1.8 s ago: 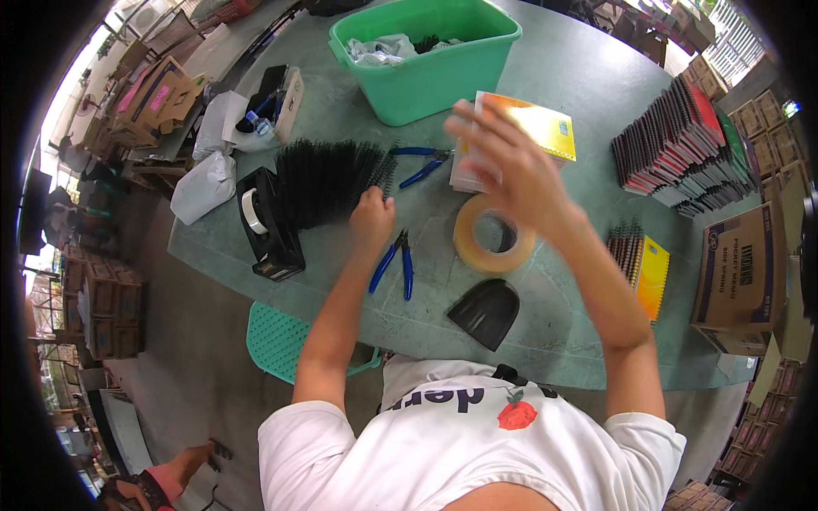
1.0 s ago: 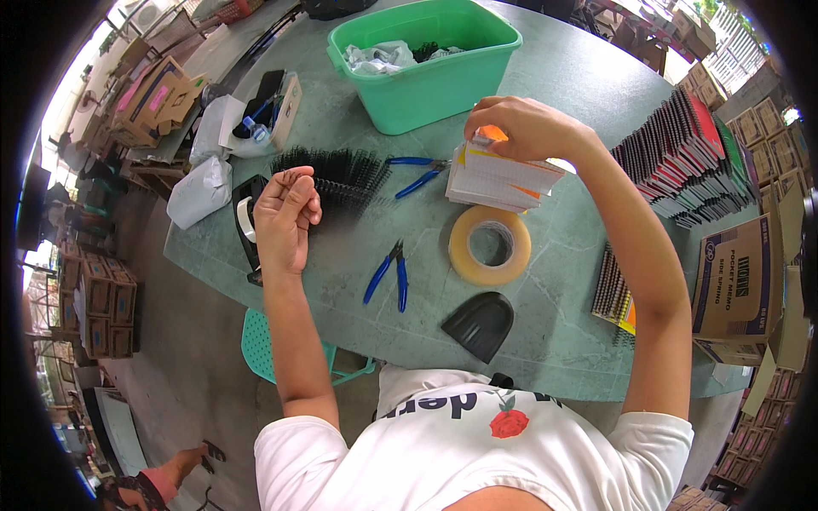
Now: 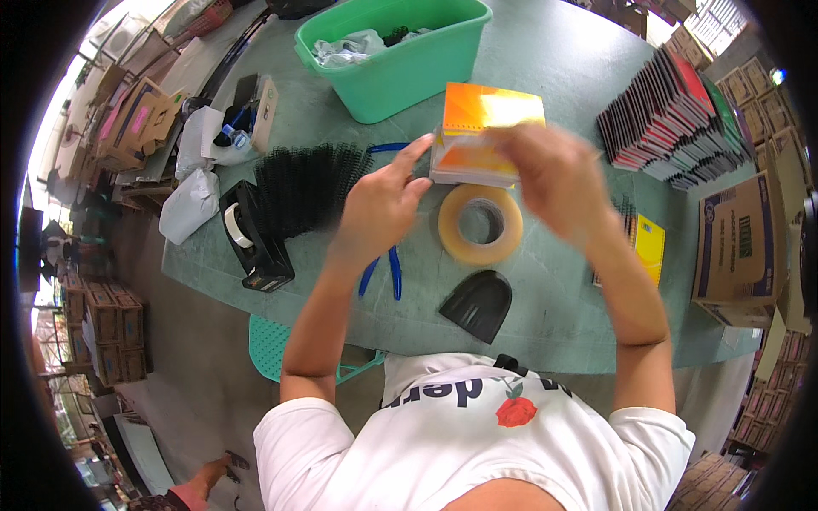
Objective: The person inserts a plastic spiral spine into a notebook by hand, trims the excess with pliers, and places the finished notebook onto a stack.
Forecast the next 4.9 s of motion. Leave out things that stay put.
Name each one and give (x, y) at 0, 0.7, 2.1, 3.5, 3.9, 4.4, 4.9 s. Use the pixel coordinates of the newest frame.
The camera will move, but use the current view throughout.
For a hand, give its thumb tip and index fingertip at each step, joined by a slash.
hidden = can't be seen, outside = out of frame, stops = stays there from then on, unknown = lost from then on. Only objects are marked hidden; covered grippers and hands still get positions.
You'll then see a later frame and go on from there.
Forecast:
yellow-orange pocket notebook: (483, 156) (496, 210) (495, 215) (493, 216) (488, 221) (490, 231) (488, 230)
black rubber pad: (479, 305) (479, 305) (479, 305) (458, 214) (482, 284) (429, 254) (420, 197)
black plastic spiral coil: hidden (419, 215) (431, 209) (456, 195) (431, 207) stops
left hand: (421, 184)/(424, 140) (429, 221)/(419, 209) (442, 210)/(434, 197) (445, 220)/(460, 193) (475, 254)/(480, 229) (427, 222)/(431, 209) (397, 167)/(403, 135)
right hand: (508, 150)/(489, 134) (447, 211)/(461, 199) (464, 210)/(455, 195) (514, 219)/(508, 205) (499, 224)/(496, 214) (489, 255)/(488, 247) (499, 236)/(496, 229)

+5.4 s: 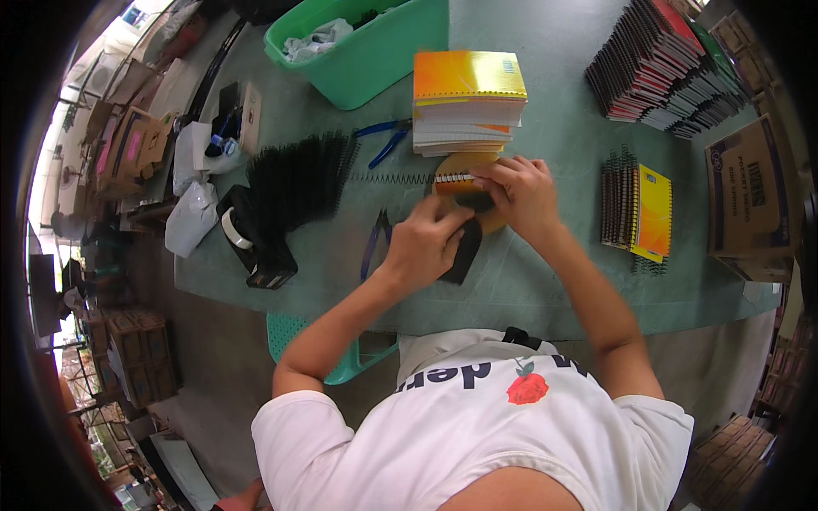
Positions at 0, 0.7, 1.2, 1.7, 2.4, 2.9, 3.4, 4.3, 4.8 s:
yellow-orange pocket notebook: (473, 183) (499, 172) (498, 175) (497, 181) (491, 184) (495, 185) (500, 188) (505, 192) (509, 201)
black rubber pad: (458, 248) (445, 179) (487, 235) (487, 271) stops
black plastic spiral coil: (412, 179) (482, 162) (436, 170) (458, 175) (445, 174) (463, 174) (466, 174) (475, 185) (481, 187)
left hand: (448, 217)/(460, 195) (447, 172)/(451, 149) (490, 213)/(492, 190) (476, 179)/(475, 169) (482, 186)/(470, 160) (486, 182)/(473, 165) (488, 184)/(479, 165) (501, 195)/(491, 176) (510, 196)/(497, 183)
right hand: (485, 181)/(478, 171) (506, 176)/(498, 164) (503, 180)/(498, 166) (494, 191)/(486, 173) (495, 185)/(495, 171) (497, 187)/(500, 172) (502, 184)/(504, 171) (510, 194)/(506, 182) (518, 201)/(519, 188)

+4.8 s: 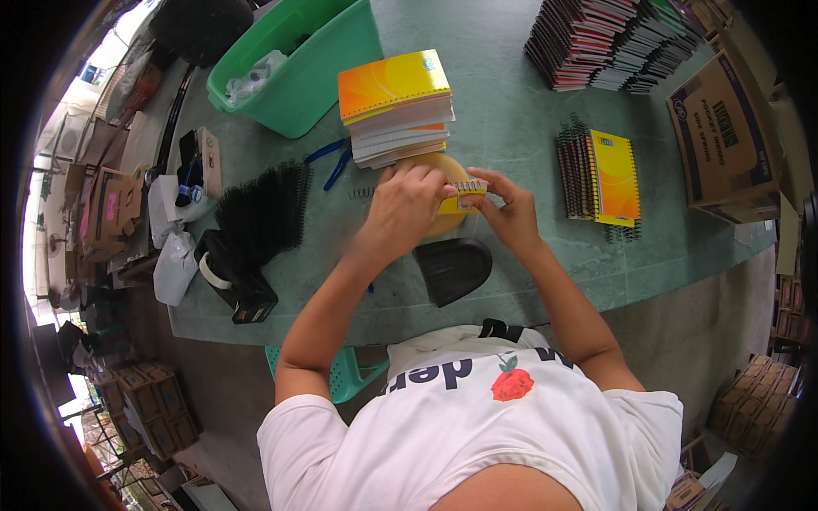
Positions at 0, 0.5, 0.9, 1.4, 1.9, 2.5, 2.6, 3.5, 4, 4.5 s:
yellow-orange pocket notebook: (450, 199) (434, 200) (431, 197) (631, 123) (616, 164) (609, 179) stops
yellow-orange pocket notebook: (392, 84) (392, 84) (392, 84) (392, 84) (392, 84) (392, 84) (392, 84) (395, 78) (393, 84) (411, 165)
black plastic spiral coil: (422, 190) (424, 185) (438, 185) (529, 180) (598, 181) (570, 179) stops
black plastic spiral coil: hidden hidden hidden hidden hidden hidden (300, 187) (293, 190) (324, 176) (336, 197)
left hand: (457, 192)/(442, 182) (478, 197)/(476, 178) (468, 195)/(471, 177) (498, 230)/(506, 198) outside (371, 196)/(366, 202) (326, 202)/(314, 205) (287, 200)/(279, 202) (348, 163)/(337, 148) (286, 155)/(275, 145)
right hand: (468, 195)/(468, 181) (477, 196)/(478, 183) (476, 201)/(478, 186) (628, 182)/(633, 150) (592, 212)/(611, 178) (451, 112)/(433, 96) (390, 113)/(366, 100) (381, 115)/(346, 112) (379, 102)/(349, 98) (417, 149)/(392, 136)

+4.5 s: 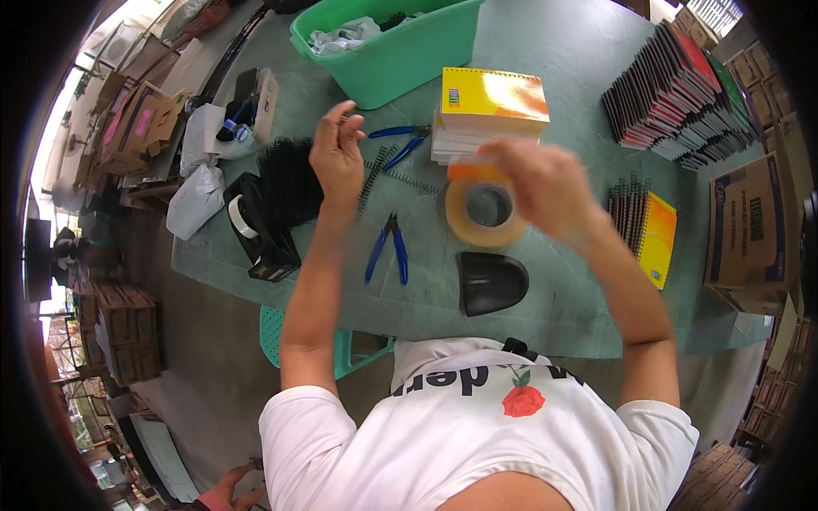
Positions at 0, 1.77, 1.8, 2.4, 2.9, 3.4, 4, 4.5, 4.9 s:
yellow-orange pocket notebook: (492, 172) (499, 197) (499, 197) (498, 193) (499, 193) (497, 199) (509, 201) (512, 206) (482, 208)
black rubber pad: (492, 282) (492, 282) (492, 282) (492, 282) (507, 297) (440, 184) (465, 177) (492, 184) (507, 272)
black plastic spiral coil: (404, 179) (404, 177) (403, 177) (409, 178) (406, 177) (463, 184) (488, 183) (421, 183) (467, 197)
left hand: (366, 121)/(358, 107) (448, 199)/(444, 188) (446, 198)/(443, 187) (439, 195)/(428, 181) (508, 292)/(512, 268) (442, 197)/(464, 168) (467, 186)/(476, 163) (489, 186)/(501, 163) (507, 250)/(520, 231)
right hand: (505, 160)/(488, 140) (463, 194)/(466, 190) (463, 194)/(466, 191) (462, 186)/(461, 176) (461, 184)/(456, 173) (509, 197)/(505, 182) (518, 208)/(511, 189) (515, 214)/(505, 197) (510, 216)/(498, 202)

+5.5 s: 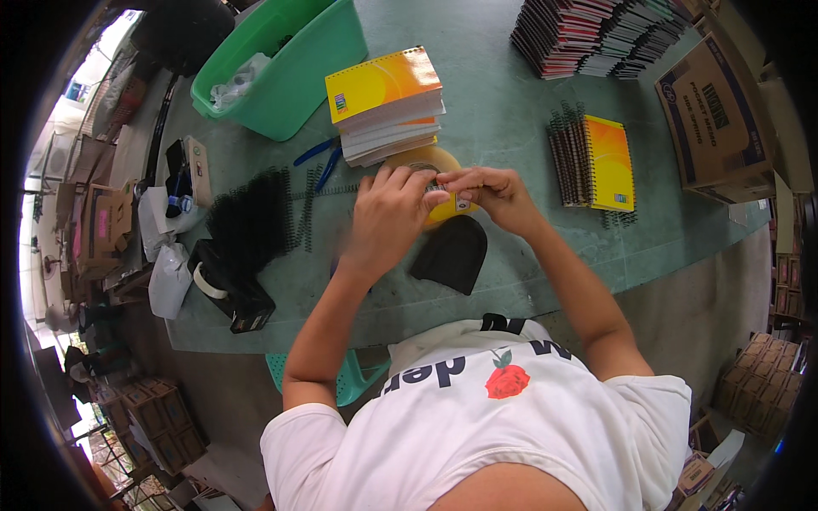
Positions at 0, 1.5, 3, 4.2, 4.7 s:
yellow-orange pocket notebook: (437, 202) (443, 201) (611, 159) stops
yellow-orange pocket notebook: (382, 83) (382, 83) (386, 83) (372, 92) (348, 81)
stack of unbound notebooks: (387, 112) (387, 112) (392, 110) (384, 113) (371, 116)
black plastic spiral coil: (383, 188) (392, 194) (589, 159) stops
black plastic spiral coil: hidden hidden hidden (353, 194) (326, 189)
left hand: (438, 200)/(427, 185) (461, 194)/(457, 177) (358, 173)/(363, 165) (348, 103)/(356, 102) (324, 178)/(315, 168)
right hand: (459, 193)/(446, 183) (457, 195)/(458, 183) (435, 76)/(423, 82) (386, 168)/(382, 173) (353, 120)/(321, 117)

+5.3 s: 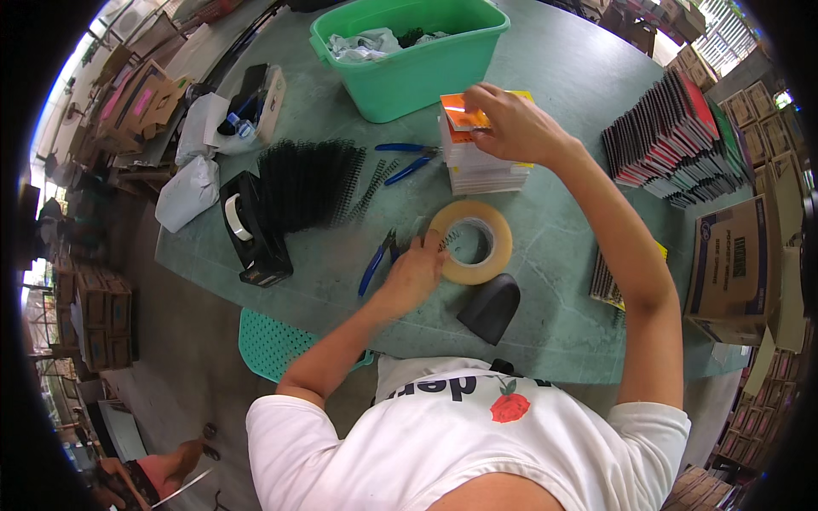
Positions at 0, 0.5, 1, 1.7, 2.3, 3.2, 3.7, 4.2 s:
yellow-orange pocket notebook: (483, 112) (496, 222) (487, 228) (488, 225) (490, 224) (489, 220) (494, 216) (485, 217)
black plastic spiral coil: (441, 243) (420, 205) (419, 229) (426, 215) (429, 210) (420, 214) (430, 201) (422, 203)
left hand: (441, 248)/(432, 238) (424, 210)/(419, 206) (419, 235)/(423, 231) (440, 212)/(428, 212) (441, 209)/(425, 206) (437, 215)/(426, 208) (436, 209)/(430, 202) (481, 306)/(495, 278)
right hand: (479, 128)/(464, 111) (485, 211)/(479, 197) (442, 224)/(458, 213) (455, 221)/(454, 210) (461, 221)/(456, 206) (462, 222)/(458, 209) (456, 210)/(454, 199) (498, 218)/(496, 207)

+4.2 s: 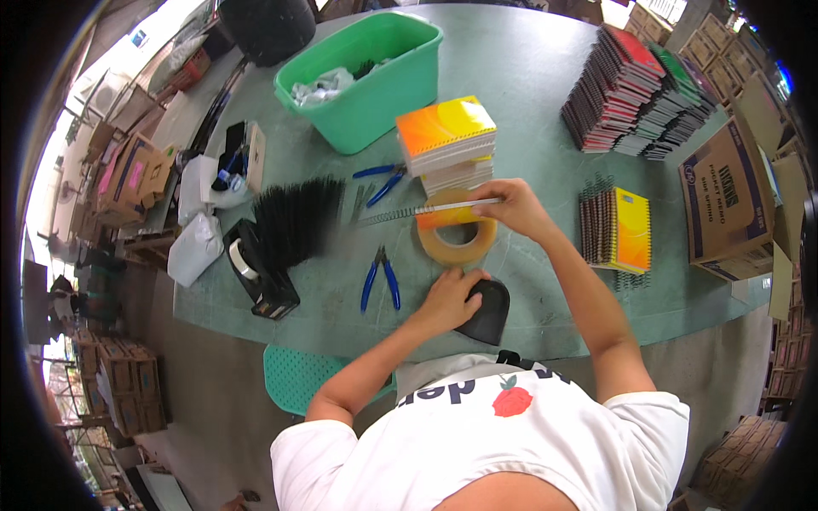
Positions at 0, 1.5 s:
yellow-orange pocket notebook: (456, 213) (490, 226)
black rubber pad: (483, 310) (469, 219)
left hand: (477, 299)/(484, 269) (466, 218)/(471, 198)
right hand: (472, 212)/(468, 203) (484, 231)/(474, 218)

